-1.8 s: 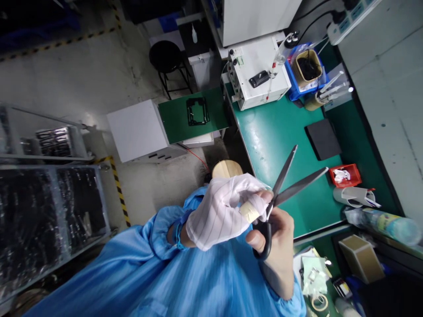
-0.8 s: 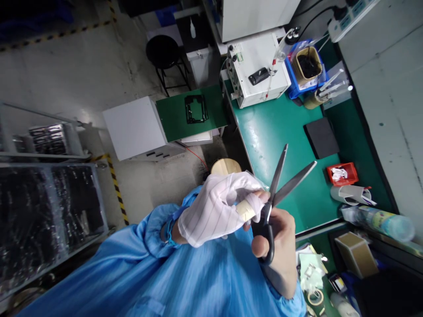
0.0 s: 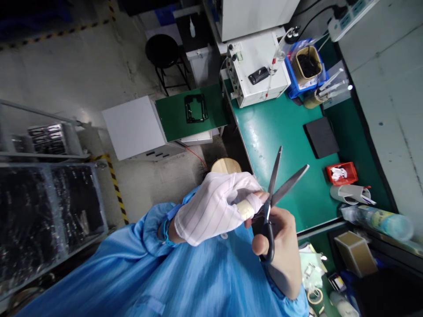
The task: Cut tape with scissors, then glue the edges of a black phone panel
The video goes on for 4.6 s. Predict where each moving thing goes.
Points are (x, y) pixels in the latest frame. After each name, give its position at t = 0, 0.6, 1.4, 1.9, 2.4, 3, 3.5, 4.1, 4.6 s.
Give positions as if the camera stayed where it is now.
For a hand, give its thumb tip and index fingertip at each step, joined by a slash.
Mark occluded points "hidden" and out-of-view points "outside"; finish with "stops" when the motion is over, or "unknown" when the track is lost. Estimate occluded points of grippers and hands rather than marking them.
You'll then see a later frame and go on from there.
left hand: (270, 193)/(257, 208) (262, 190)/(255, 209) (263, 190)/(252, 210) (264, 192)/(258, 204) (263, 192)/(260, 205) (269, 196)/(258, 207) (270, 192)/(259, 206) (266, 186)/(258, 202) (267, 188)/(254, 205)
right hand: (259, 259)/(245, 227) (259, 261)/(244, 228) (256, 257)/(243, 228) (256, 254)/(241, 226) (255, 251)/(241, 227) (255, 247)/(250, 223) (254, 245)/(256, 224) (254, 238)/(255, 221) (251, 239)/(243, 212)

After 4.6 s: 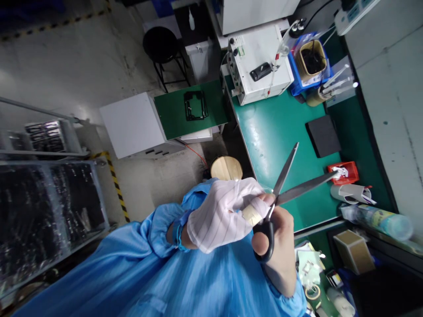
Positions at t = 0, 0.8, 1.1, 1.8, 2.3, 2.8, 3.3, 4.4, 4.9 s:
black-handled scissors: (273, 203) (273, 204) (272, 203) (273, 204) (272, 207) (270, 206) (268, 204) (261, 210) (280, 214)
left hand: (271, 193)/(257, 210) (266, 195)/(261, 211) (270, 195)/(260, 211) (266, 193)/(259, 213) (266, 197)/(254, 218) (264, 197)/(254, 220) (261, 196)/(258, 211) (245, 196)/(245, 219) (250, 203)/(248, 222)
right hand: (255, 248)/(245, 215) (258, 253)/(258, 232) (258, 252)/(250, 225) (258, 252)/(249, 226) (263, 260)/(247, 229) (259, 260)/(248, 234) (260, 262)/(252, 236) (252, 268)/(242, 234) (275, 267)/(249, 232)

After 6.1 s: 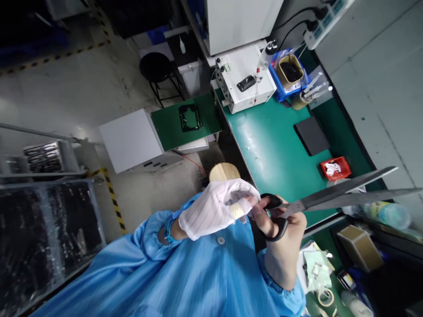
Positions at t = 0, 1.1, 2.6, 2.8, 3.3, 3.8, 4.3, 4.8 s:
black-handled scissors: (297, 207) (284, 213) (286, 214) (286, 215) (285, 216) (284, 215) (282, 214) (279, 216)
left hand: (262, 204)/(255, 202) (288, 204)/(277, 209) (285, 205)/(277, 214) (285, 207)/(278, 217) (284, 207)/(278, 217) (281, 206)/(277, 214) (281, 206)/(276, 214) (279, 204)/(271, 212)
right hand: (245, 201)/(261, 220) (279, 256)/(254, 227) (281, 254)/(255, 225) (282, 256)/(255, 226) (280, 258)/(256, 230) (283, 260)/(266, 242) (283, 258)/(266, 244) (282, 264)/(263, 245)

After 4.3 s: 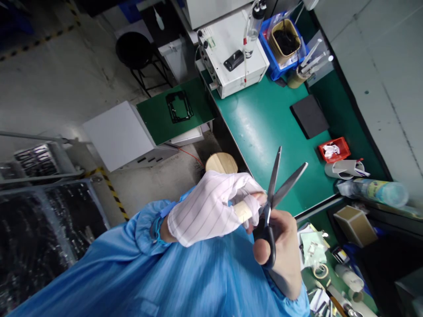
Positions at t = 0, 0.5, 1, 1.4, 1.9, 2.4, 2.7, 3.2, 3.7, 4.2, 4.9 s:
black-handled scissors: (268, 207) (266, 209) (265, 211) (264, 212) (264, 213) (267, 216) (276, 209) (294, 198) (321, 220) (282, 213) (281, 212)
left hand: (266, 199)/(260, 208) (263, 197)/(254, 206) (260, 202)/(252, 205) (258, 196)/(246, 210) (258, 200)/(246, 214) (249, 195)/(240, 206) (249, 195)/(237, 206) (249, 206)/(230, 211) (273, 199)/(260, 195) (283, 207)/(275, 213) (287, 215)/(273, 214)
right hand: (260, 262)/(253, 237) (260, 268)/(250, 238) (259, 271)/(253, 241) (260, 276)/(249, 239) (260, 276)/(250, 241) (268, 280)/(247, 238) (284, 277)/(246, 227) (242, 204)/(257, 221) (260, 202)/(255, 209) (263, 260)/(252, 227) (260, 252)/(259, 226)

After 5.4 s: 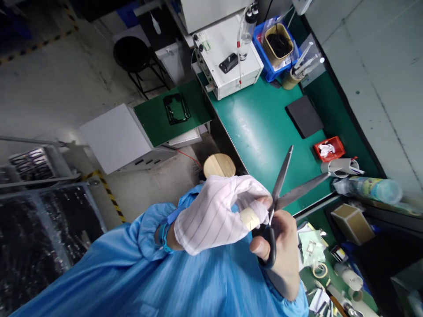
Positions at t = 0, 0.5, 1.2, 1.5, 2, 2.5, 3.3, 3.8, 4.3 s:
black-handled scissors: (272, 207) (272, 207) (270, 209) (269, 210) (268, 212) (268, 214) (277, 223) (266, 220) (266, 219)
left hand: (277, 210)/(265, 208) (274, 206)/(264, 207) (264, 204)/(258, 209) (263, 206)/(258, 210) (264, 209)/(257, 210) (260, 206)/(254, 213) (252, 207)/(245, 215) (256, 206)/(255, 217) (254, 205)/(253, 216)
right hand: (251, 245)/(254, 225) (256, 251)/(252, 221) (260, 265)/(249, 234) (261, 267)/(252, 237) (262, 271)/(253, 242) (264, 276)/(253, 245) (281, 293)/(252, 243) (269, 292)/(250, 246) (266, 294)/(249, 245)

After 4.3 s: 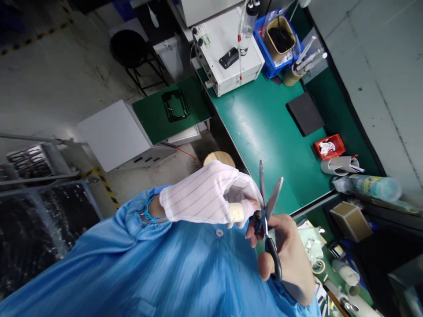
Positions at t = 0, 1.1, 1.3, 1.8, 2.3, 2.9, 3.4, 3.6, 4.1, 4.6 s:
black-handled scissors: (265, 217) (264, 216) (265, 217) (284, 208) (257, 188) (296, 214) (352, 227) (353, 228) stops
left hand: (253, 204)/(253, 214) (251, 199)/(255, 213) (254, 200)/(255, 211) (248, 199)/(253, 203) (247, 197)/(241, 195) (280, 192)/(264, 188) unknown
right hand: (265, 294)/(248, 243) (263, 275)/(249, 243) (263, 267)/(253, 246) (275, 240)/(259, 235) (243, 192)/(245, 201) (291, 208)/(289, 207) (343, 213)/(342, 216) unknown

